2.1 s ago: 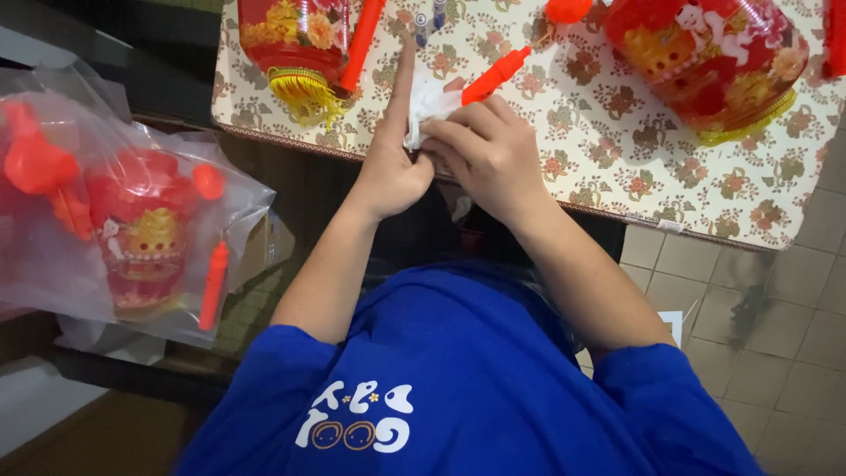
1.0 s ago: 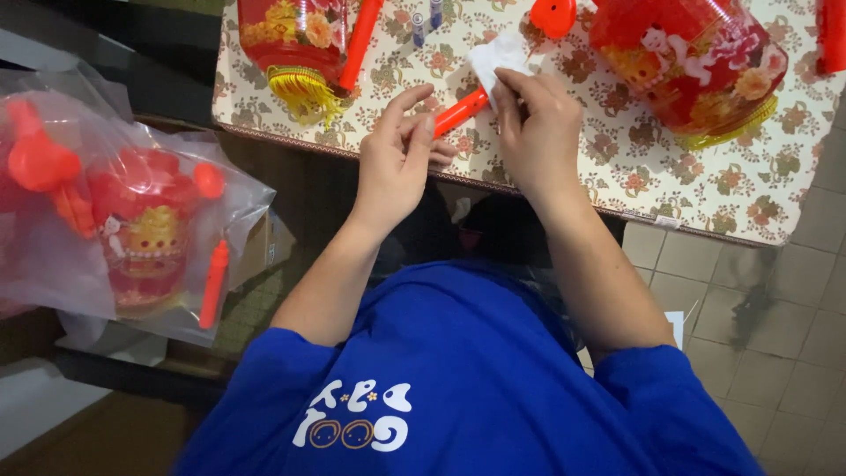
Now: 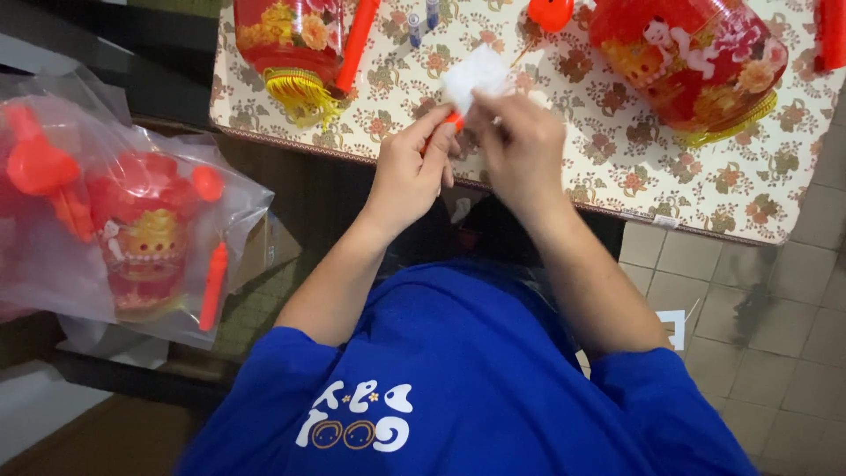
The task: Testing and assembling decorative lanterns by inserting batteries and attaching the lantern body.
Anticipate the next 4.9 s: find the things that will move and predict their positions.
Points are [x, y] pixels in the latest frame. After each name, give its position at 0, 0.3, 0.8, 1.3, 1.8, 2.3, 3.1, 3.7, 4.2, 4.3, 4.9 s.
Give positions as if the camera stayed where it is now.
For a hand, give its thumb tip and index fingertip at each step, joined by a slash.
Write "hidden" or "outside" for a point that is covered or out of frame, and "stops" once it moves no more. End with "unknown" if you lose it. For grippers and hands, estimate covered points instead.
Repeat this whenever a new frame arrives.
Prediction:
white wipe: [476, 77] [470, 70] [504, 61] [527, 53] [496, 29] [516, 37] [494, 54] [499, 58] [495, 57] [485, 60] [483, 63]
red lantern with yellow tassel: [690, 58] [690, 58] [653, 58] [661, 19] [665, 25] [662, 29] [624, 31] [610, 26] [614, 22] [612, 25] [618, 35]
orange lantern handle stick: [455, 122] [447, 117] [396, 114] [399, 116] [363, 121] [363, 121] [363, 121] [363, 121] [363, 121] [363, 121] [340, 175]
round orange lantern connector: [551, 12] [551, 12] [504, 36] [492, 50] [494, 67] [506, 68] [488, 82] [471, 96] [467, 97] [459, 94] [459, 106]
left hand: [447, 128]/[459, 116] [436, 123]/[445, 108] [376, 138]/[383, 114] [385, 134]/[382, 103] [470, 79]/[476, 58] [494, 92]/[495, 53] [482, 101]/[500, 81] [477, 116]/[483, 79] [477, 114]/[481, 68] [472, 116]/[472, 60] [475, 125]/[465, 36]
right hand: [471, 114]/[465, 108] [481, 101]/[481, 89] [524, 82]/[529, 81] [550, 72]/[552, 72] [518, 52]/[524, 55] [529, 67]/[529, 59] [497, 87]/[499, 72] [501, 95]/[502, 79] [497, 95]/[492, 80] [492, 103]/[488, 92] [484, 101]/[481, 91]

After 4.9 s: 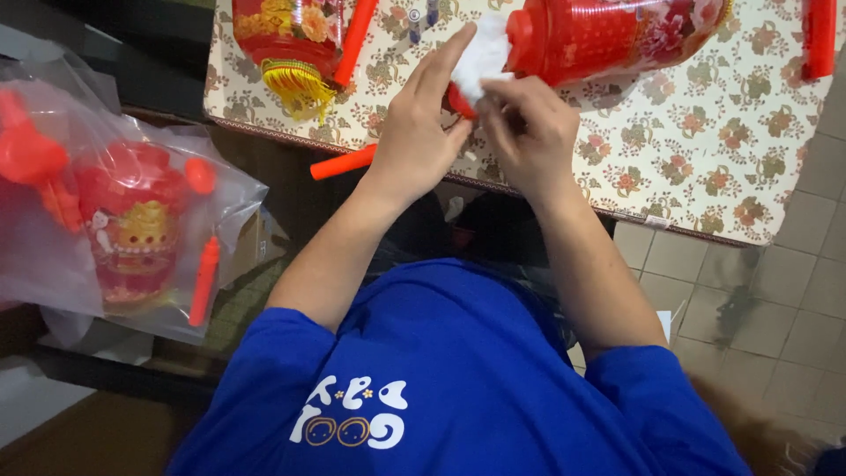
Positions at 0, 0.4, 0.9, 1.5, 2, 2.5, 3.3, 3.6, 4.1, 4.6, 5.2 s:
white wipe: [484, 58] [491, 46] [482, 61] [485, 60] [478, 70] [500, 46] [498, 49] [497, 52] [495, 55] [494, 58] [484, 80]
red lantern with yellow tassel: [619, 34] [625, 33] [634, 37] [642, 42] [643, 44] [634, 36] [617, 31] [617, 33] [608, 28] [610, 23] [606, 29]
orange lantern handle stick: [345, 163] [388, 183] [443, 208] [447, 199] [447, 205] [455, 194] [450, 198] [456, 206] [451, 209] [435, 214] [438, 207]
round orange lantern connector: [460, 100] [472, 86] [470, 90] [468, 94] [465, 99] [465, 81] [477, 89] [483, 93] [474, 94] [475, 100] [459, 80]
left hand: [474, 121]/[467, 31] [481, 115]/[459, 27] [465, 112]/[453, 35] [475, 109]/[438, 36] [468, 114]/[445, 48] [465, 100]/[461, 57] [472, 95]/[474, 71] [490, 107]/[494, 64] [466, 94]/[489, 64] [460, 94]/[488, 72] [457, 90]/[476, 59]
right hand: [484, 97]/[482, 87] [490, 90]/[493, 67] [483, 96]/[485, 77] [489, 91]/[489, 69] [486, 92]/[487, 71] [494, 89]/[496, 74] [509, 85]/[503, 81] [512, 86]/[508, 78] [496, 96]/[498, 90] [501, 95]/[498, 77] [482, 117]/[477, 106]

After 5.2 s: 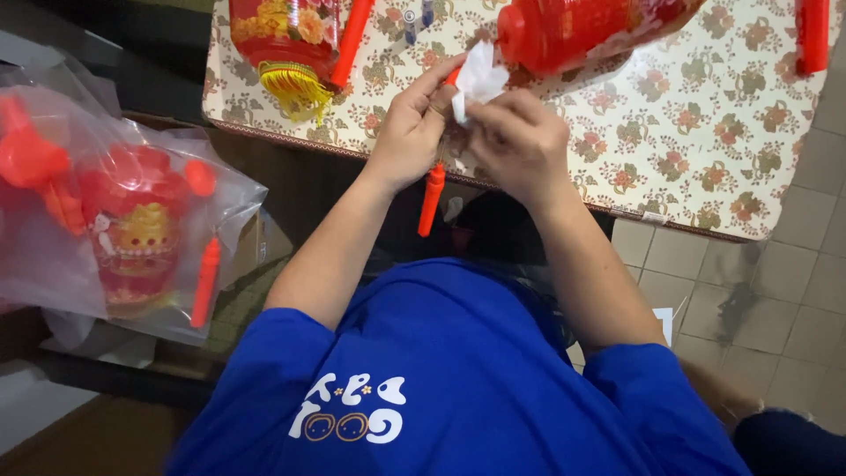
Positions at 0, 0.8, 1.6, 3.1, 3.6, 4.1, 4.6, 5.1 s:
white wipe: [478, 79] [477, 62] [472, 56] [485, 55] [464, 65] [532, 58] [661, 33] [595, 64]
red lantern with yellow tassel: [598, 26] [593, 26] [592, 28] [590, 25] [592, 28] [586, 27] [579, 33] [519, 53]
orange lantern handle stick: [431, 201] [435, 201] [431, 198] [447, 199] [456, 203] [455, 206] [435, 180] [474, 112]
round orange lantern connector: [453, 79] [460, 91] [460, 93] [468, 85] [468, 89] [467, 93] [508, 34] [396, 27]
left hand: [452, 89]/[471, 59] [468, 102]/[467, 62] [468, 106]/[469, 67] [453, 94]/[461, 64] [464, 98]/[462, 65] [480, 112]/[468, 49] [495, 58]/outside [354, 39]/outside
right hand: [477, 116]/[472, 105] [481, 103]/[477, 75] [487, 99]/[480, 72] [489, 94]/[491, 64] [480, 106]/[479, 76] [550, 88]/[553, 75] [693, 45]/outside [621, 65]/[597, 32]

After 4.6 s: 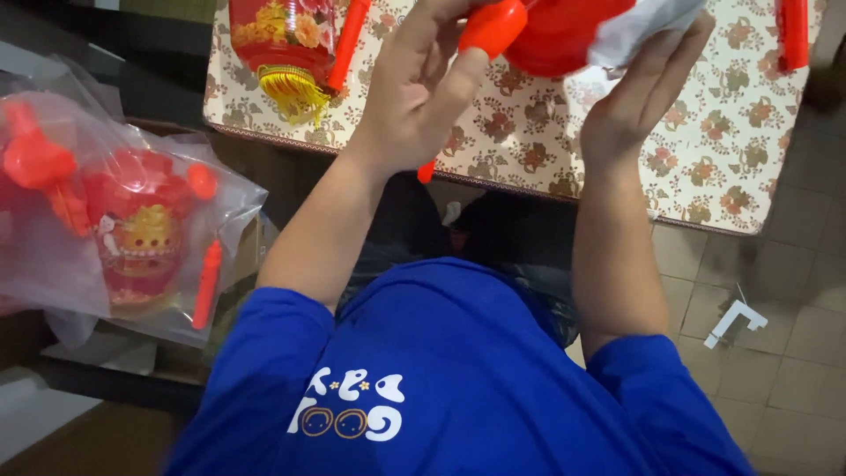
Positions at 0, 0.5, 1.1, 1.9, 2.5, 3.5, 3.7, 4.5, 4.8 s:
white wipe: [641, 26] [579, 57] [511, 65] [502, 42] [523, 37] [529, 18] [484, 50] [518, 30] [501, 40]
red lantern with yellow tassel: [562, 26] [505, 46] [468, 67] [472, 82] [487, 74] [487, 63] [492, 61] [499, 48] [497, 45]
orange lantern handle stick: [427, 171] [463, 102] [501, 151] stops
round orange lantern connector: [493, 26] [387, 23] [390, 111] hidden hidden hidden hidden hidden hidden
left hand: [482, 50]/outside [346, 35]/outside [389, 115]/[387, 74] [479, 139]/[422, 47] [479, 142]/[427, 47] [473, 142]/[429, 46] [477, 146]/[432, 42] [485, 134]/[445, 41] [484, 133]/[442, 45]
right hand: [672, 36]/outside [603, 56]/[580, 26] [547, 57]/[538, 37] [524, 75]/[528, 42] [498, 86]/[547, 21] [509, 72]/[511, 18] [475, 101]/[469, 48] [511, 75]/[505, 22] [488, 91]/[492, 39]

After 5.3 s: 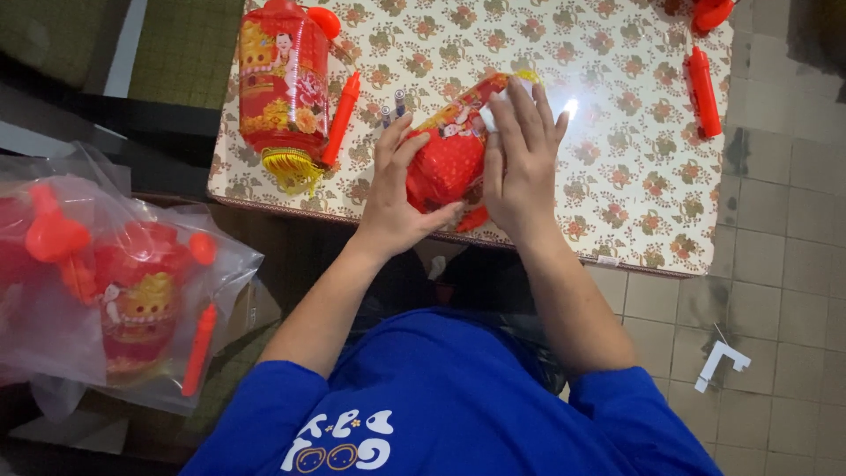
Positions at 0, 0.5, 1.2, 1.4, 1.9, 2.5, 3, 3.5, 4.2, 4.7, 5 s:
white wipe: [494, 111] [482, 115] [505, 110] [511, 110] [462, 136] [463, 138] [501, 110] [455, 148] [532, 92] [452, 156] [490, 144]
red lantern with yellow tassel: [465, 140] [466, 140] [466, 149] [463, 150] [463, 145] [472, 145] [472, 145] [482, 140] [479, 147] [458, 123] [452, 130]
left hand: [461, 208]/[427, 136] [460, 206]/[427, 136] [462, 205]/[415, 124] [460, 209]/[419, 131] [461, 207]/[429, 146] [468, 216]/[418, 130] [467, 209]/[433, 138] [467, 210]/[434, 137] [466, 210]/[440, 151] [452, 198]/[397, 134] [457, 188]/[396, 148]
right hand: [497, 134]/[491, 96] [485, 131]/[490, 87] [508, 128]/[505, 92] [516, 122]/[517, 86] [479, 146]/[464, 105] [468, 149]/[458, 113] [503, 123]/[511, 80] [463, 156]/[452, 126] [533, 103]/[527, 74] [448, 174]/[473, 128] [458, 155]/[512, 103]

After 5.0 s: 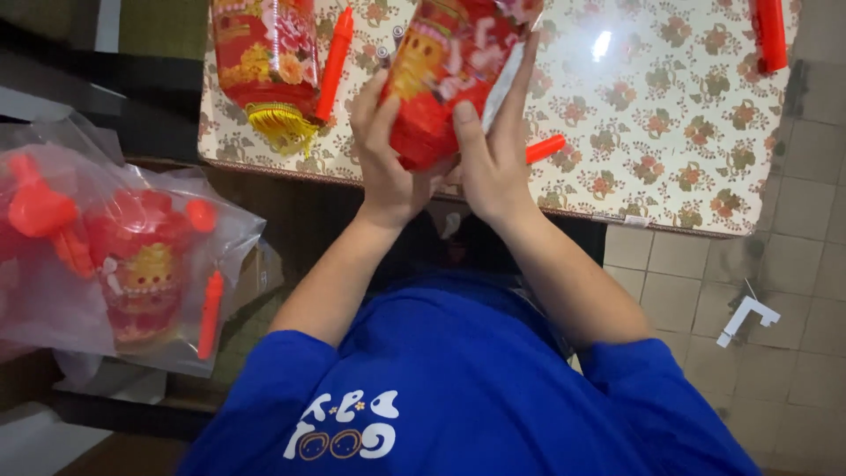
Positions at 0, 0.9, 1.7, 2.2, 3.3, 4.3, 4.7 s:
white wipe: [502, 87] [450, 84] [489, 129] [531, 70] [485, 98] [495, 108] hidden
red lantern with yellow tassel: [456, 71] [374, 80] [370, 99] [438, 128] [418, 155] [441, 142] [477, 142]
round orange lantern connector: hidden [438, 157] [489, 91] hidden [484, 56] hidden hidden
left hand: [465, 142]/[390, 96] [424, 131]/[354, 63] [324, 140]/[353, 103] [334, 209]/[373, 123] [363, 185]/[409, 142] [415, 185]/[399, 128] [401, 195]/[412, 139]
right hand: [464, 103]/[530, 33] [446, 115]/[447, 42] [488, 138]/[465, 123] [522, 87]/[508, 68] [493, 143]/[494, 80] [493, 173]/[502, 95] [513, 145]/[496, 104]

